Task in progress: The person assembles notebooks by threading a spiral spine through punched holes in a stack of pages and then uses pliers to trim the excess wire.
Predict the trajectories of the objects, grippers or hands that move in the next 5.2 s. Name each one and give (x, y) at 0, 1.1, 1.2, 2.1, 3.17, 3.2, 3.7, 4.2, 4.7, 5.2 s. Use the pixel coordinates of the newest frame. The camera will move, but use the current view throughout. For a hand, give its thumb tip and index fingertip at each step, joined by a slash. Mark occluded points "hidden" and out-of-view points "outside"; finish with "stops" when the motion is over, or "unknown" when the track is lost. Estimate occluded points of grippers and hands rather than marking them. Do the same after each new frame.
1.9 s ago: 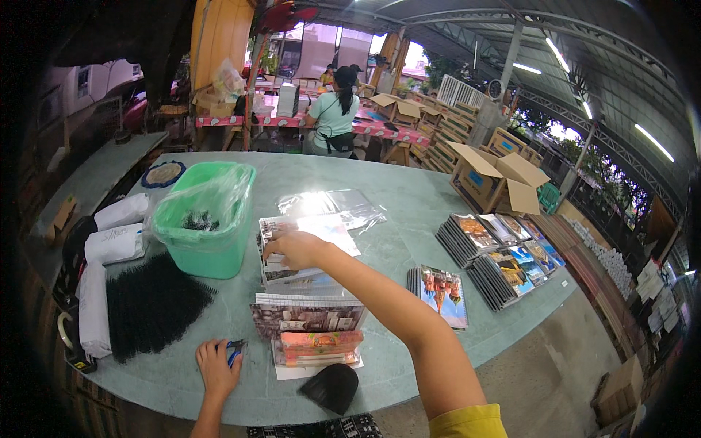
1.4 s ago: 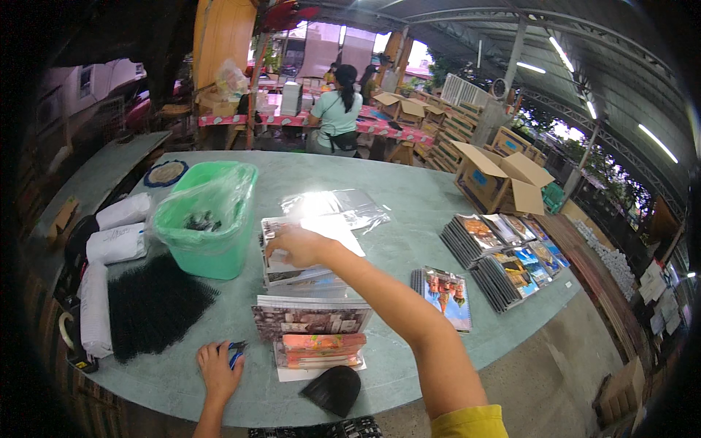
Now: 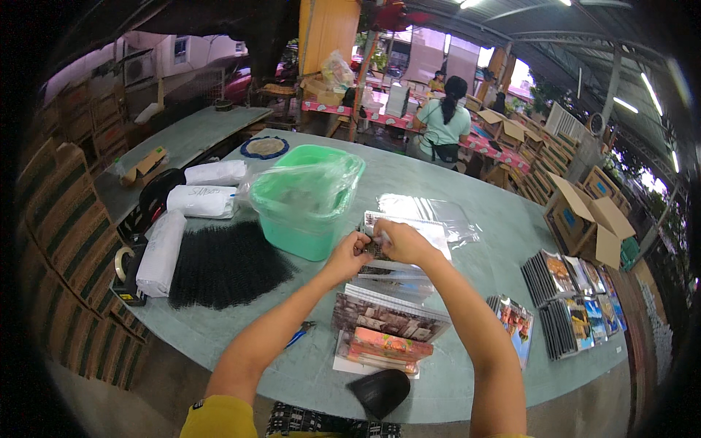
stack of punched unbound notebooks: (391, 312) (391, 312) (394, 315) (397, 322) (402, 332) (403, 334) (410, 313) stops
black spiral coil: hidden hidden hidden hidden hidden hidden (172, 239) (328, 319) (333, 316) (323, 308)
left hand: (375, 257)/(367, 242) (352, 318)/(341, 294) (359, 309)/(353, 289) (327, 302)/(319, 276) (197, 282)/(191, 286) (196, 281)/(191, 285) (182, 237)/(176, 237) (339, 321)/(337, 313) (332, 315)/(331, 306) (318, 308)/(315, 302)
right hand: (387, 244)/(379, 234) (429, 341)/(443, 330) (426, 325)/(436, 316) (460, 304)/(452, 321) (375, 329)/(369, 313) (376, 333)/(368, 318) (378, 345)/(366, 331) (347, 316)/(362, 309) (350, 321)/(348, 310) (342, 313)/(350, 305)

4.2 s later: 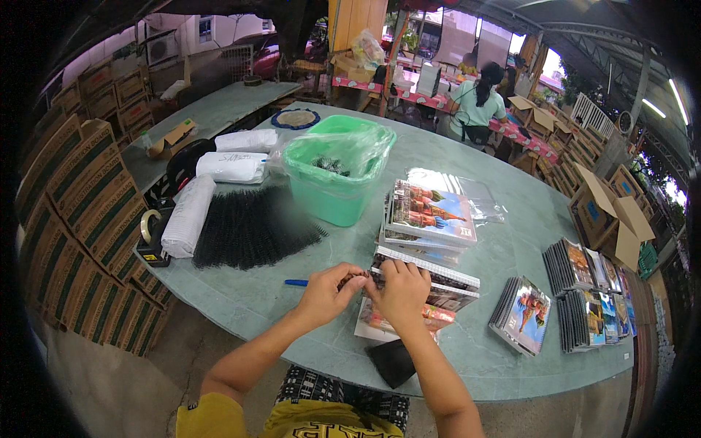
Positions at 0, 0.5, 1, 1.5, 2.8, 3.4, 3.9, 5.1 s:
blue-handled pliers: (297, 283) (297, 283) (297, 283) (297, 283) (323, 295) (354, 285) (363, 280) (321, 300)
black rounded rubber pad: (391, 362) (391, 362) (391, 362) (400, 363) (351, 350) (351, 350) (351, 350) (389, 295)
black spiral coil: (350, 279) (356, 277) (346, 268) (346, 267) (328, 270) (330, 261) (346, 256) (340, 259)
left hand: (362, 281)/(360, 274) (355, 275)/(355, 266) (341, 267)/(339, 262) (382, 351)/(384, 339) (319, 312)/(324, 286) (342, 299)/(349, 273) (345, 293)/(350, 271) (382, 290)/(390, 275)
right hand: (369, 279)/(384, 272) (373, 283)/(372, 272) (365, 275)/(374, 267) (369, 273)/(375, 265) (386, 278)/(392, 266) (383, 276)/(388, 267) (380, 280)/(387, 270) (435, 297)/(437, 294)

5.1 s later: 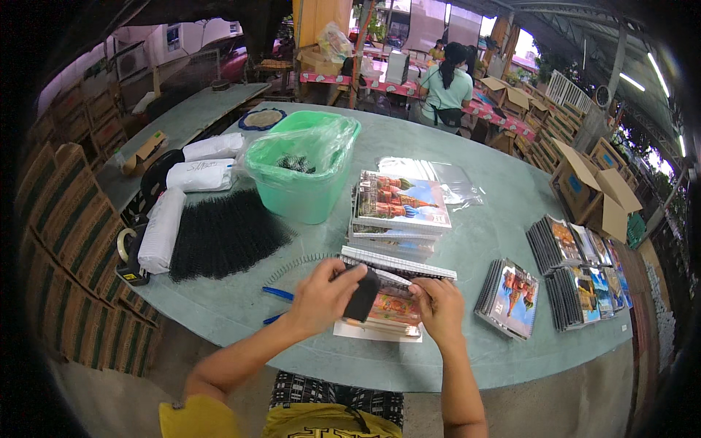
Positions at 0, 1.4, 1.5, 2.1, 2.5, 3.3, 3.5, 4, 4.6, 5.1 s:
black rounded rubber pad: (360, 295) (388, 299) (384, 279) (373, 275) (386, 328) (393, 362) (381, 352) stops
notebook with cathedral cover: (391, 286) (405, 288) (397, 292) (395, 282) (380, 282) (384, 293) (388, 299) (390, 299) (397, 292) (389, 289)
black spiral coil: (309, 261) hidden hidden hidden (369, 268) (362, 276) (346, 281) (346, 279) (366, 275) (363, 279)
left hand: (353, 289)/(359, 273) (382, 285)/(396, 269) (373, 263)/(381, 242) (360, 261)/(366, 242) (384, 305)/(396, 291) (401, 349)/(403, 335) (402, 306)/(410, 298) (401, 305)/(410, 293) (401, 298)/(403, 286) (396, 299)/(399, 281)
right hand: (411, 291)/(414, 288) (426, 289)/(428, 285) (411, 292)/(412, 289) (399, 291)/(402, 280) (417, 287)/(412, 285) (418, 301)/(420, 290) (414, 307)/(415, 293) (420, 307)/(418, 295) (419, 296)/(424, 290) (404, 298)/(408, 286)

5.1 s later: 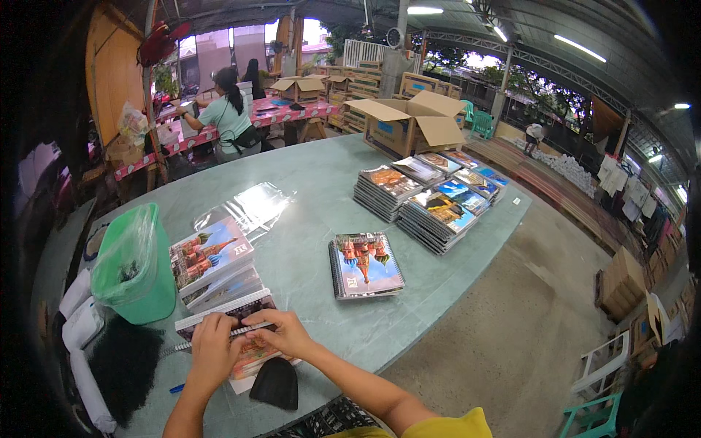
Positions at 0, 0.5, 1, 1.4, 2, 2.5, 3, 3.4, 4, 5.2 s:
blue-handled pliers: (177, 388) (177, 388) (177, 388) (177, 388) (177, 388) (177, 388) (186, 387) (172, 367) (168, 379) (169, 371)
notebook with cathedral cover: (232, 334) (232, 333) (234, 326) (238, 330) (233, 331) (236, 339) (232, 329) (231, 336) (233, 335) (244, 307)
black spiral coil: (205, 339) (205, 338) (210, 331) (214, 338) (228, 327) (233, 332) (233, 312) (235, 318) (242, 317) hidden
left hand: (242, 339)/(233, 323) (238, 335)/(228, 326) (242, 335)/(231, 324) (247, 335)/(235, 320) (284, 327)/(282, 315) (261, 387)/(261, 371) (205, 398)/(199, 385) (199, 371)/(199, 355) (197, 372)/(211, 367) (182, 380)/(168, 371)
right hand: (251, 333)/(247, 321) (250, 325)/(247, 319) (256, 321)/(251, 314) (263, 322)/(256, 312) (282, 324)/(275, 316) (271, 329)/(263, 312) (194, 333)/(182, 322) (197, 338)/(179, 335) (195, 340)/(192, 327) (284, 300)/(278, 287)

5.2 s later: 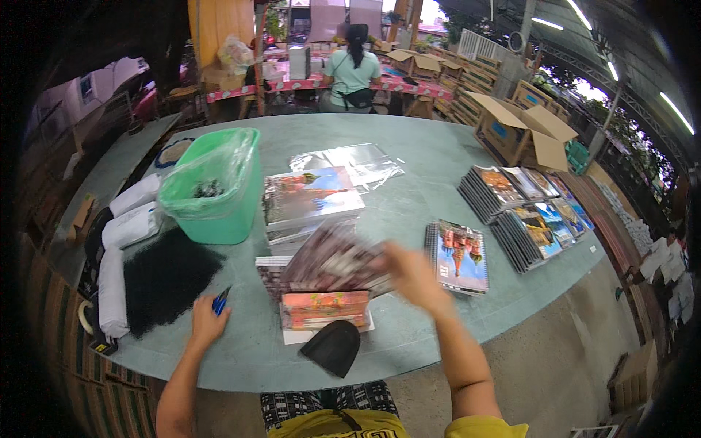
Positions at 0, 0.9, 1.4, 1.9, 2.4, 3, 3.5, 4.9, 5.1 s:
blue-handled pliers: (221, 301) (214, 328) (214, 328) (214, 328) (214, 328) (214, 328) (214, 328) (246, 293) (248, 293)
notebook with cathedral cover: (340, 264) (457, 258) stops
notebook with cathedral cover: hidden hidden hidden (308, 286) (315, 303) (320, 291) stops
black spiral coil: hidden hidden (111, 288) (168, 271) (236, 291) (224, 329) (257, 338) (220, 289) (223, 283)
left hand: (227, 312)/(216, 299) (141, 317)/(131, 311) (111, 304)/(102, 300) (177, 274)/(175, 260) (241, 296)/(236, 285) (263, 296)/(258, 290) (257, 282)/(263, 293) (245, 317)/(240, 293) (247, 314)/(240, 286)
right hand: (385, 270)/(382, 255) (363, 233)/(367, 222) (282, 292)/(266, 274) (292, 287)/(279, 261) (294, 308)/(280, 293) (278, 290)/(284, 279) (276, 290)/(273, 281) (273, 278)/(279, 269) (274, 280)/(278, 270)

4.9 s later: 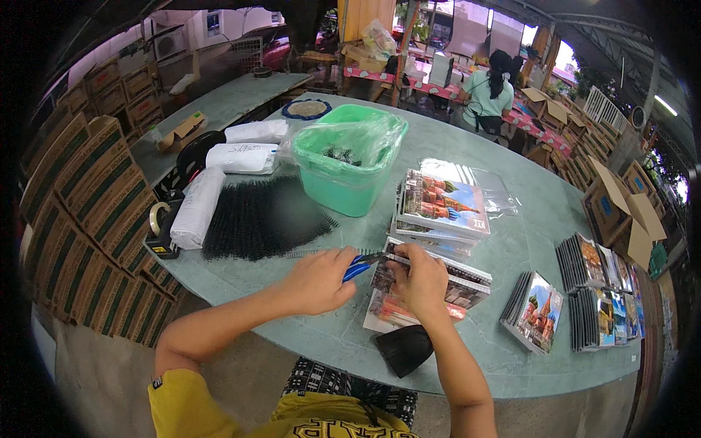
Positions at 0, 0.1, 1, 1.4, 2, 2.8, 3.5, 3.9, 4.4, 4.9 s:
blue-handled pliers: (360, 265) (365, 266) (341, 303) stops
black rounded rubber pad: (403, 349) (403, 349) (413, 365) (376, 292) (399, 271) (433, 272) (446, 309) (450, 264) (457, 314) (468, 329)
black spiral coil: (332, 251) (337, 247) (337, 253) (335, 250) hidden hidden (389, 262) (392, 263) (397, 265) (410, 267)
left hand: (347, 287)/(350, 263) (351, 285)/(356, 256) (416, 354)/(426, 325) (369, 267)/(370, 250) (379, 263)/(379, 245) (408, 259)/(410, 243) (424, 282)/(430, 262) (408, 256)/(415, 235) (427, 301)/(441, 288) (445, 307)/(460, 293)
right hand: (390, 262)/(399, 256) (390, 264)/(397, 256) (386, 265)/(390, 253) (434, 282)/(435, 276) (429, 285)/(429, 277) (458, 293)/(458, 288) (459, 291)/(463, 287) (438, 291)/(442, 284) (460, 294)/(461, 290) (485, 293)/(463, 287)

